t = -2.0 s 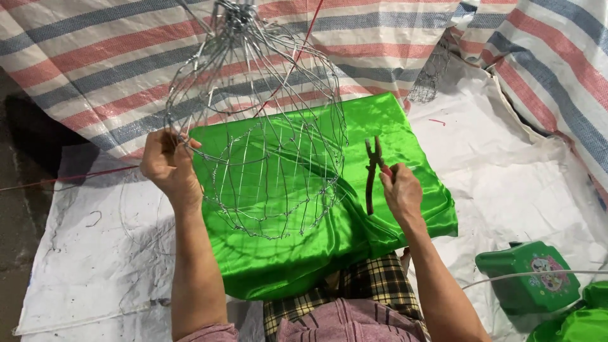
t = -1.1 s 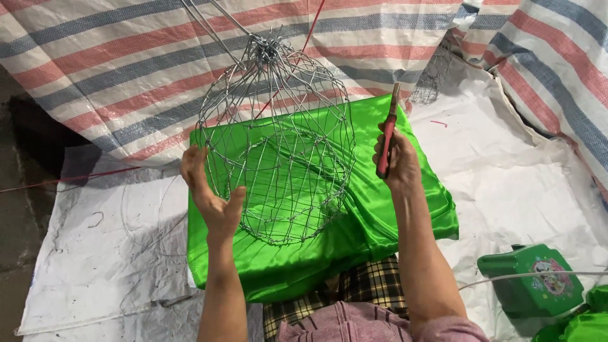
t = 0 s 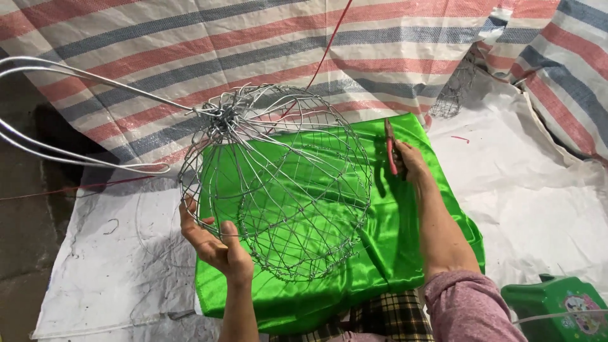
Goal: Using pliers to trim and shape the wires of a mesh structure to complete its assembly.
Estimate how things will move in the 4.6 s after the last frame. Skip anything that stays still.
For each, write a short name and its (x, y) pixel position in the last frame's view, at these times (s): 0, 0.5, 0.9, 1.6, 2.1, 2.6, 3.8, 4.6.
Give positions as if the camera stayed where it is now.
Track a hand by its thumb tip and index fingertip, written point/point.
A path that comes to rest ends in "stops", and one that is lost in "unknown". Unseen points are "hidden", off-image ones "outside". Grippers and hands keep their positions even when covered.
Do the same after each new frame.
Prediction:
silver wire mesh cage: (275, 182) (286, 185) (292, 178) (292, 178) (292, 178) (292, 178) (287, 162) (282, 163)
red and black handled pliers: (391, 146) (408, 127) (425, 132) (360, 242) (392, 243) (392, 255) (377, 244) (390, 236)
left hand: (224, 222)/(187, 204) (247, 212)/(206, 190) (268, 255)/(231, 239) (373, 250)/(382, 239) (405, 252)/(413, 244) (335, 259)/(329, 245) (268, 222)/(244, 207) (265, 222)/(246, 210)
right hand: (395, 141)/(391, 148) (414, 122)/(408, 123) (437, 134)/(426, 125) (375, 291)/(391, 250) (388, 289)/(392, 254) (410, 292)/(387, 270) (382, 281)/(379, 268) (406, 267)/(392, 255)

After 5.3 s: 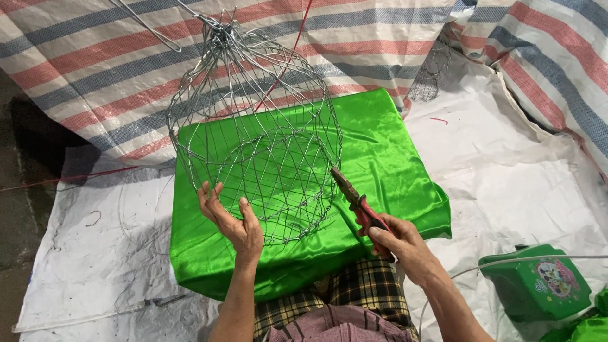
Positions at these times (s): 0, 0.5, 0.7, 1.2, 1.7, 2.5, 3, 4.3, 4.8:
red and black handled pliers: (362, 208) (365, 208) (369, 210) (362, 205) (359, 204) (356, 204) (354, 207) (344, 212) (340, 213)
left hand: (241, 198)/(219, 185) (241, 197)/(223, 184) (241, 197)/(223, 184) (243, 198)/(223, 184) (241, 199)/(222, 185) (243, 198)/(223, 185) (280, 246)/(268, 241) (329, 217)/(360, 209) (323, 216)/(354, 220)
right hand: (372, 232)/(361, 223) (376, 234)/(362, 222) (375, 240)/(370, 226) (366, 237)/(377, 226) (360, 239)/(368, 217) (359, 236)/(369, 221) (347, 243)/(364, 221) (358, 154)/(367, 135) (323, 134)/(342, 90)

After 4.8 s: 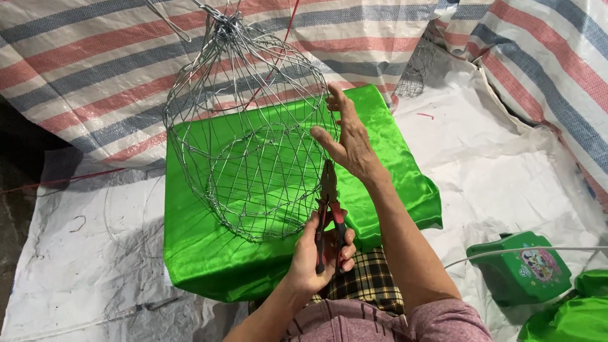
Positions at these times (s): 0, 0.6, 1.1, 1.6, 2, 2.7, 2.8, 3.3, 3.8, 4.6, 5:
left hand: (314, 210)/(343, 213) (311, 210)/(336, 214) (312, 210)/(343, 211) (311, 213)/(344, 210) (312, 213)/(337, 216) (313, 218)/(343, 216) (314, 218)/(346, 217) (330, 228)/(339, 219) (332, 226)/(335, 219) (320, 216)/(342, 222) (324, 216)/(341, 226)
right hand: (311, 129)/(329, 85) (306, 123)/(329, 80) (313, 94)/(315, 58) (309, 89)/(306, 61) (309, 90)/(308, 61) (308, 90)/(307, 60) (307, 90)/(307, 59) (308, 89)/(307, 59) (355, 205)/(365, 191) (346, 237)/(338, 242) (344, 228)/(333, 227)

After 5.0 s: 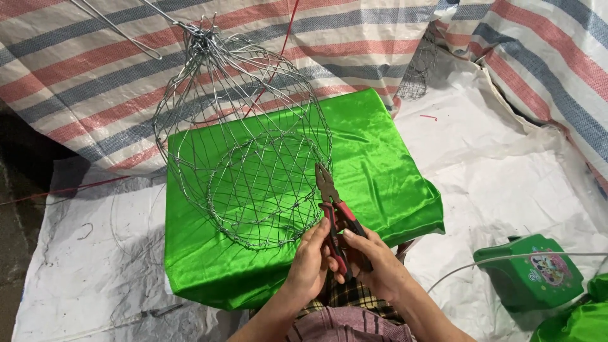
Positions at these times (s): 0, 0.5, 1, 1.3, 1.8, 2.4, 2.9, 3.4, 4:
red and black handled pliers: (333, 206) (334, 205) (328, 209) (340, 223) (347, 205) (345, 196) (367, 185) (356, 191) (364, 170)
left hand: (323, 220)/(341, 229) (287, 228)/(267, 207) (251, 160)/(227, 140) (238, 158)/(218, 139) (236, 158)/(220, 136) (238, 160)/(224, 137) (238, 160)/(224, 137) (235, 160)/(219, 137) (250, 148)/(233, 143)
right hand: (343, 232)/(333, 231) (346, 228)/(334, 214) (341, 235)/(331, 204) (355, 250)/(342, 220) (352, 235)/(347, 205) (354, 212)/(348, 190) (370, 204)/(360, 187) (368, 206)/(359, 188) (371, 184)/(365, 170)

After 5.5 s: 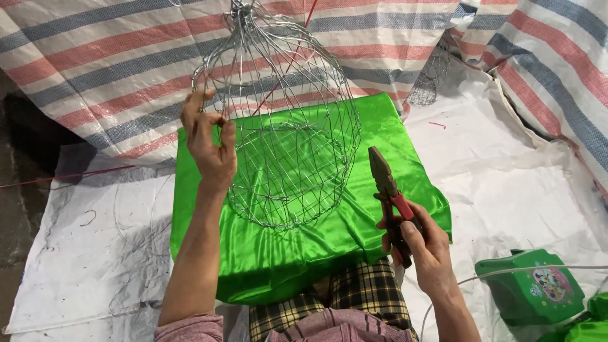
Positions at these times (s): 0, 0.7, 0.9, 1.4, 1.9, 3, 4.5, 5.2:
red and black handled pliers: (392, 199) (366, 213) (371, 207) (352, 203) (377, 196) (385, 185) (399, 158) (347, 224)
left hand: (232, 119)/(227, 123) (299, 115)/(280, 111) (296, 113)/(284, 121) (296, 115)/(285, 124) stops
right hand: (404, 225)/(395, 199) (373, 240)/(371, 213) (378, 237)/(377, 206) (363, 226)/(357, 207) (386, 219)/(378, 198) (390, 204)/(384, 187) (403, 175)/(400, 161) (359, 253)/(350, 237)

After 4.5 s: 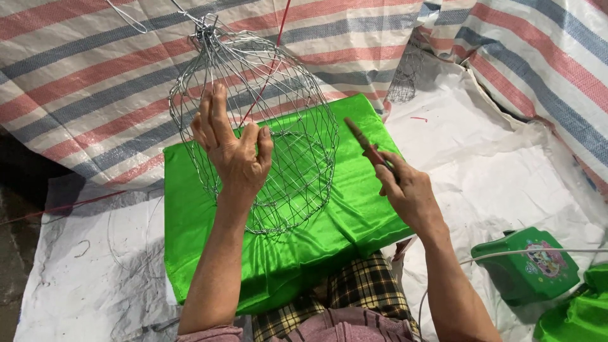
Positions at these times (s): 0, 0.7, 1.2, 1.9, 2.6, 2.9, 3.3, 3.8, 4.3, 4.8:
red and black handled pliers: (372, 155) (330, 224) (327, 221) (322, 222) (339, 218) (330, 233) (321, 229) (320, 225) stops
right hand: (378, 171)/(375, 158) (343, 250)/(335, 236) (341, 242)/(330, 230) (340, 238)/(327, 237) (350, 251)/(341, 235) (348, 260)/(336, 255) (338, 252)/(325, 245) (338, 246)/(326, 241) stops

